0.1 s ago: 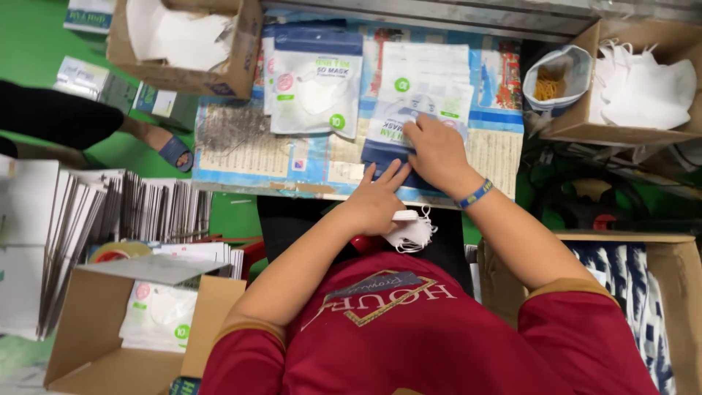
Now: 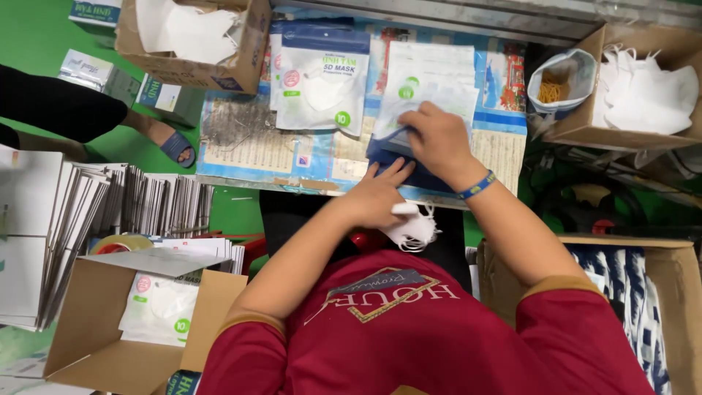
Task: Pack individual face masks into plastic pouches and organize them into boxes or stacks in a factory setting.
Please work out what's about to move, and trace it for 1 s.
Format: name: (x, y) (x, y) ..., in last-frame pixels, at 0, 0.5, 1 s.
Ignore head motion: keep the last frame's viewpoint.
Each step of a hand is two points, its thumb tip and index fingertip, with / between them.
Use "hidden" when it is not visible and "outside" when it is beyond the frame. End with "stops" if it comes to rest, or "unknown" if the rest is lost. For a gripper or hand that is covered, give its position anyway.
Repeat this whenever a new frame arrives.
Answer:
bunch of white face masks: (410, 226) (365, 163) (358, 156)
plastic mask pouch with blue top: (408, 123) (402, 130) (390, 145)
left hand: (397, 222)/(400, 211) (371, 156)/(371, 147) (363, 146)/(359, 135)
right hand: (414, 132)/(406, 125) (385, 163)/(386, 131) (361, 178)/(355, 149)

